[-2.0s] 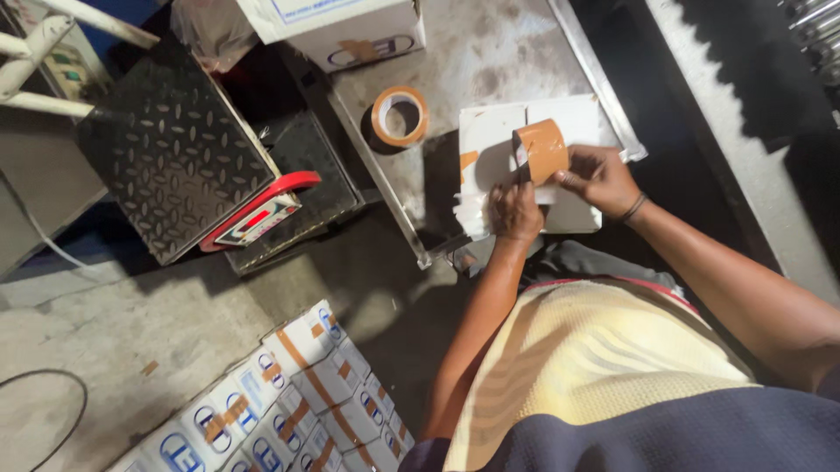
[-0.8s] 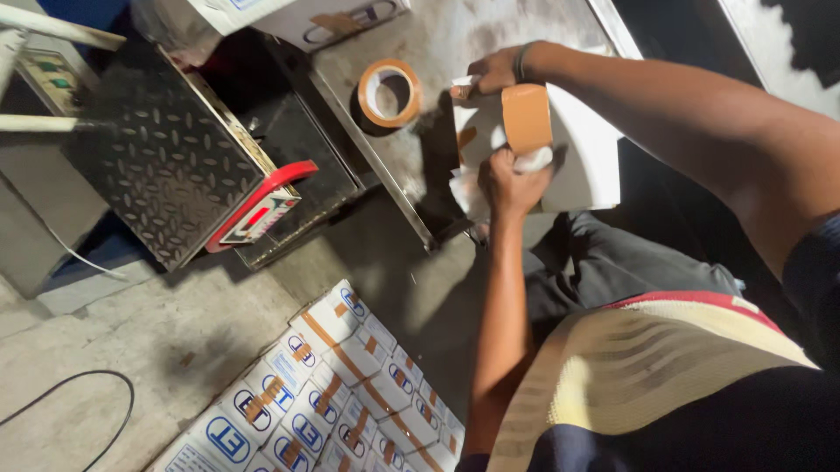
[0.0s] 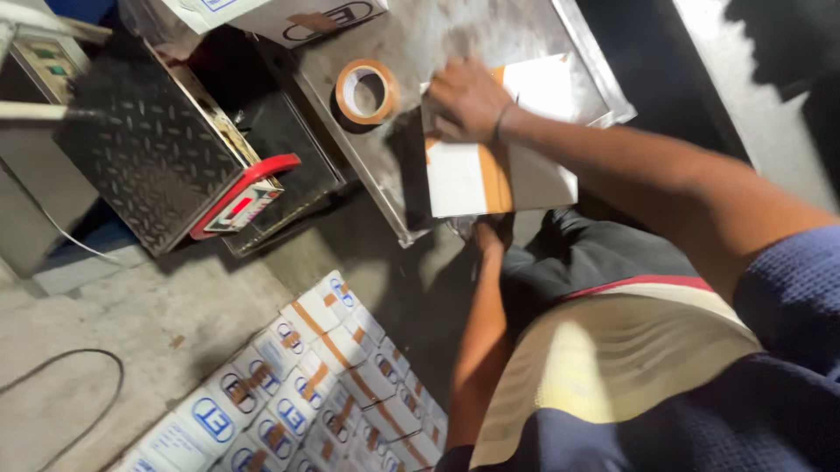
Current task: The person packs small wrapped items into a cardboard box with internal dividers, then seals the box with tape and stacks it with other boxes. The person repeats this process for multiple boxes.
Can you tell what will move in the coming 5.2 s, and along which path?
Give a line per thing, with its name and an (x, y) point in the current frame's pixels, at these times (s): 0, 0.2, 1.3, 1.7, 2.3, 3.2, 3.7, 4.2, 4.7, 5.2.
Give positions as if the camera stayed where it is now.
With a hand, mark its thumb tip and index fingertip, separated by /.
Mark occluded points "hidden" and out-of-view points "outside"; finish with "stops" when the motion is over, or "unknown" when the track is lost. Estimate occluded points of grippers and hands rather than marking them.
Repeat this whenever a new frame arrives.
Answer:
white taped carton: (499, 144) (502, 134) (502, 134) (549, 132) (491, 114) (211, 83) (238, 98) (310, 178) (350, 307) (303, 326)
thin brown tape roll: (496, 233) (504, 235) (394, 170) (385, 166) stops
bundle of plastic bags: (500, 260) (498, 242) (454, 231) (507, 245) (453, 219) (292, 270) (139, 144) (296, 246) (339, 357) (399, 430)
left hand: (527, 198)/(505, 183) (515, 203)/(501, 198) (463, 220)/(445, 222) (514, 224)/(521, 230) (448, 210)/(456, 220) (284, 244)/(266, 239) (144, 131)/(133, 133) (274, 230)/(281, 216) (322, 341)/(333, 334) (382, 403)/(394, 413)
right hand: (438, 130)/(437, 108) (491, 229)/(491, 225) (414, 201)/(405, 181) (591, 46)/(578, 50) outside/(515, 20) (241, 10)/(250, 16) unknown

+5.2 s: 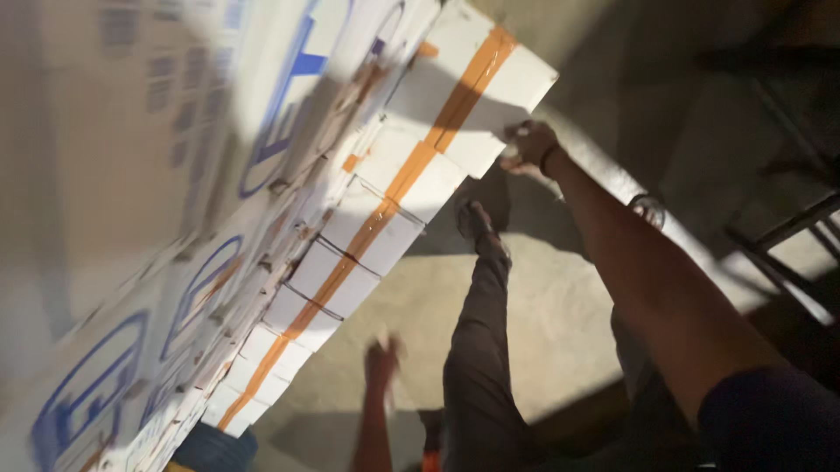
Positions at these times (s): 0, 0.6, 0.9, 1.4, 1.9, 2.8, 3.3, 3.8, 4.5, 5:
bundle of plastic bags: (392, 367) (529, 455) (600, 431) outside outside outside outside outside outside outside
left hand: (404, 311)/(393, 328) (554, 423)/(538, 418) (663, 411)/(649, 397) outside/(597, 464) outside outside outside outside outside outside
right hand: (484, 114)/(494, 105) (761, 420)/(750, 392) outside outside outside outside outside outside outside outside

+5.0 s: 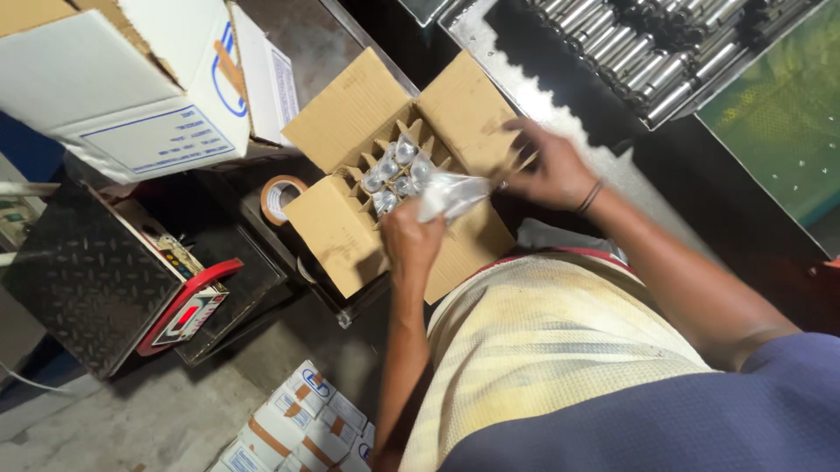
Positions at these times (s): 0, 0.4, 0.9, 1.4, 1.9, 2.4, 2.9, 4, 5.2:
bundle of plastic bags: (430, 206) (435, 208) (503, 202) (411, 299) (454, 238) (451, 203) (444, 190) (453, 192) (421, 259)
clear plastic bag: (462, 193) (464, 198) (450, 188) (413, 232) hidden hidden hidden hidden hidden
steel cylindrical part: hidden (653, 80) (455, 196) (399, 247) stops
clear plastic bag: hidden hidden hidden hidden (443, 199) (495, 169) (465, 186) (477, 189) (466, 171)
steel cylindrical part: hidden hidden hidden hidden hidden hidden hidden (650, 46) (494, 176)
left hand: (445, 207)/(439, 207) (454, 200)/(447, 198) (493, 196)/(498, 190) (381, 276)/(389, 276) (429, 208)/(432, 194) (466, 163)/(464, 169) (459, 197)/(457, 204) (471, 192)/(464, 196) (402, 220)/(411, 221)
right hand: (506, 188)/(515, 139) (649, 88)/(656, 76) (491, 184)/(488, 161) (430, 246)/(410, 233) (452, 165)/(456, 170) (506, 146)/(511, 167) (532, 158)/(525, 128) (607, 94)/(647, 54) (491, 193)/(494, 171)

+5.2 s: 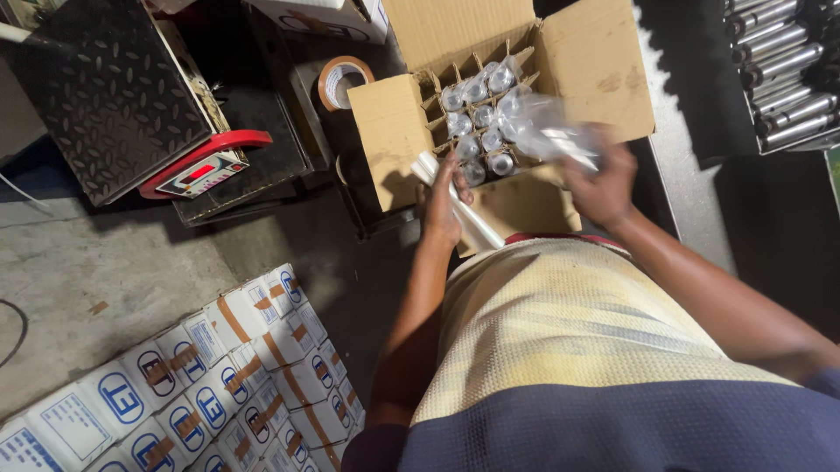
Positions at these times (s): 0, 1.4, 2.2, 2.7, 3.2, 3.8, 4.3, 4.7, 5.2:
bundle of plastic bags: (457, 202) (525, 144) (579, 166) (479, 206) (517, 190) (521, 140) (525, 149) (569, 164) (433, 235)
clear plastic bag: hidden (561, 137) (542, 141) (544, 153) hidden hidden hidden hidden hidden
steel cylindrical part: hidden (761, 109) (581, 140) (547, 153) hidden hidden hidden hidden (553, 146)
clear plastic bag: hidden hidden hidden hidden (509, 132) (552, 146) (566, 141) (531, 137) (436, 156)
left hand: (454, 155)/(460, 161) (548, 143)/(535, 148) (585, 168)/(581, 150) (487, 165)/(487, 165) (509, 153)/(515, 133) (537, 146)/(522, 147) (547, 141)/(535, 151) (567, 157)/(565, 147) (410, 198)/(417, 204)
right hand: (556, 161)/(568, 139) (752, 136)/(752, 117) (596, 155)/(591, 130) (550, 180)/(532, 156) (543, 162)/(543, 145) (640, 116)/(668, 75) unknown

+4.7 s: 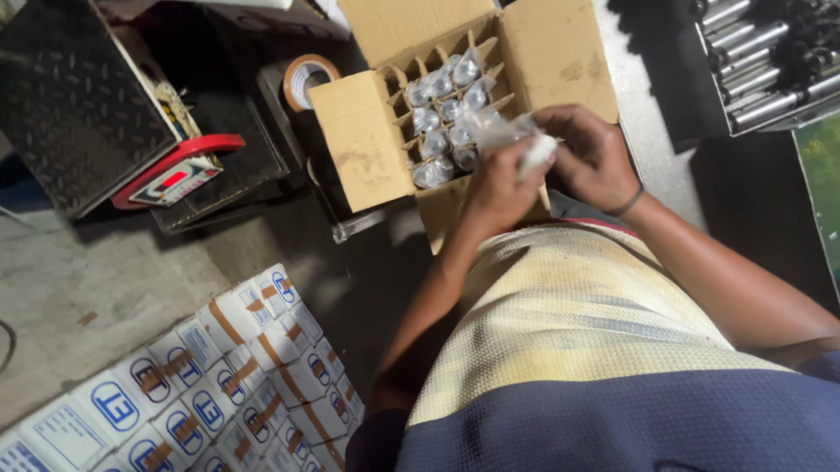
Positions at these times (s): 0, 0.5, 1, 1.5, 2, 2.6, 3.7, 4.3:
bundle of plastic bags: (535, 157) (409, 234) (441, 197) (485, 177) (465, 149) (460, 173) (444, 179) (455, 154)
clear plastic bag: (496, 131) (409, 153) hidden hidden hidden hidden hidden hidden
clear plastic bag: hidden hidden (428, 159) (525, 171) (486, 135) (481, 143) hidden hidden
steel cylindrical part: hidden hidden hidden hidden (731, 48) (495, 157) hidden hidden
clear plastic bag: hidden hidden hidden hidden hidden hidden (499, 162) (485, 141)
left hand: (532, 151)/(531, 140) (384, 197)/(391, 203) (416, 172)/(417, 159) (510, 149)/(498, 148) (489, 140)/(474, 151) (456, 134)/(464, 133) (461, 148)/(465, 144) (477, 150)/(458, 161)
right hand: (546, 148)/(543, 122) (419, 164)/(405, 146) (444, 169)/(438, 148) (542, 152)/(535, 111) (721, 60)/(727, 45) (497, 133)/(486, 124) (511, 133)/(511, 129) (691, 8)/outside

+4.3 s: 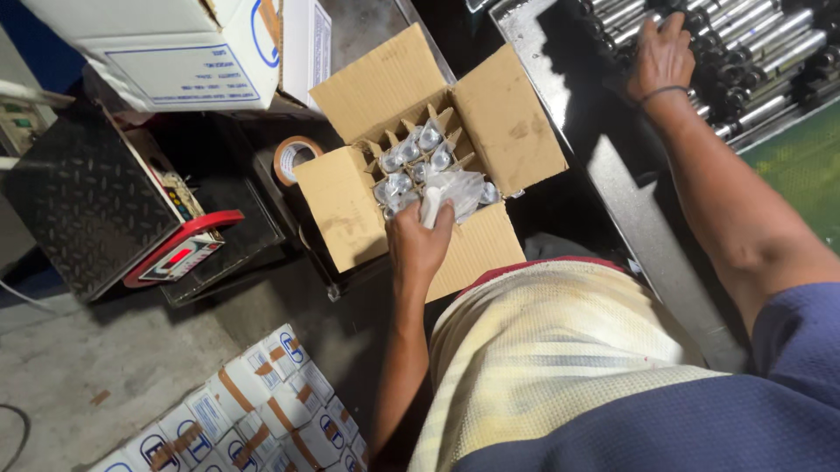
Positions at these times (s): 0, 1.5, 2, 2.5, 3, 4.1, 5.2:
bundle of plastic bags: (430, 207) (410, 287) (435, 243) (433, 201) (428, 204) (411, 272) (422, 217)
clear plastic bag: (457, 193) (388, 153) hidden hidden hidden hidden hidden
steel cylindrical part: (646, 29) (385, 155) (377, 176) (377, 176) (377, 176) hidden hidden
clear plastic bag: hidden hidden (463, 199) (420, 202) (454, 195) (365, 155) (365, 155)
steel cylindrical part: hidden hidden hidden hidden (594, 71) (365, 155) (365, 155)
left hand: (449, 202)/(435, 213) (398, 266)/(403, 255) (428, 204)/(434, 198) (453, 200)/(434, 209) (443, 190)/(442, 202) (401, 247)/(407, 237) (439, 207)/(434, 217)
right hand: (630, 57)/(649, 24) (391, 163)/(379, 146) (466, 183)/(470, 183) (577, 110)/(579, 65) (613, 66)/(630, 60) (400, 163)/(393, 123) unknown

